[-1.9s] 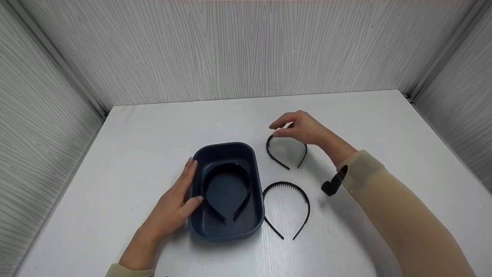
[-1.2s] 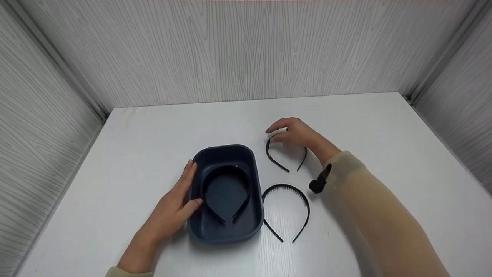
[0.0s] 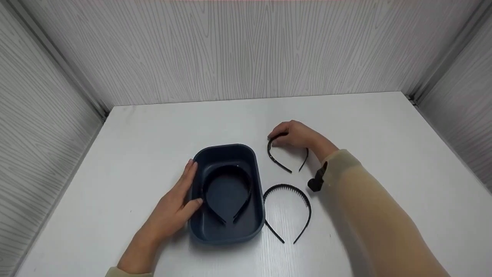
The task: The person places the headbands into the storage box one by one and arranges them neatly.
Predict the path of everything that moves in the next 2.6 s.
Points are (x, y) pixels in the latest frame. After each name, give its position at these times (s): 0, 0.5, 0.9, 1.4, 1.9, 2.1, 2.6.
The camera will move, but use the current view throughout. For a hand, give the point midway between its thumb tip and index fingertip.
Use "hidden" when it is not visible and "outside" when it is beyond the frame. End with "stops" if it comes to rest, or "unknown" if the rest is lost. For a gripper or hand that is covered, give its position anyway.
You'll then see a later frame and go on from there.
black toothed headband: (288, 152) (288, 152) (288, 152) (296, 154) (305, 159) (312, 159) hidden
right hand: (267, 137) (267, 137) (267, 137) (274, 139) (285, 143) (291, 145) unknown

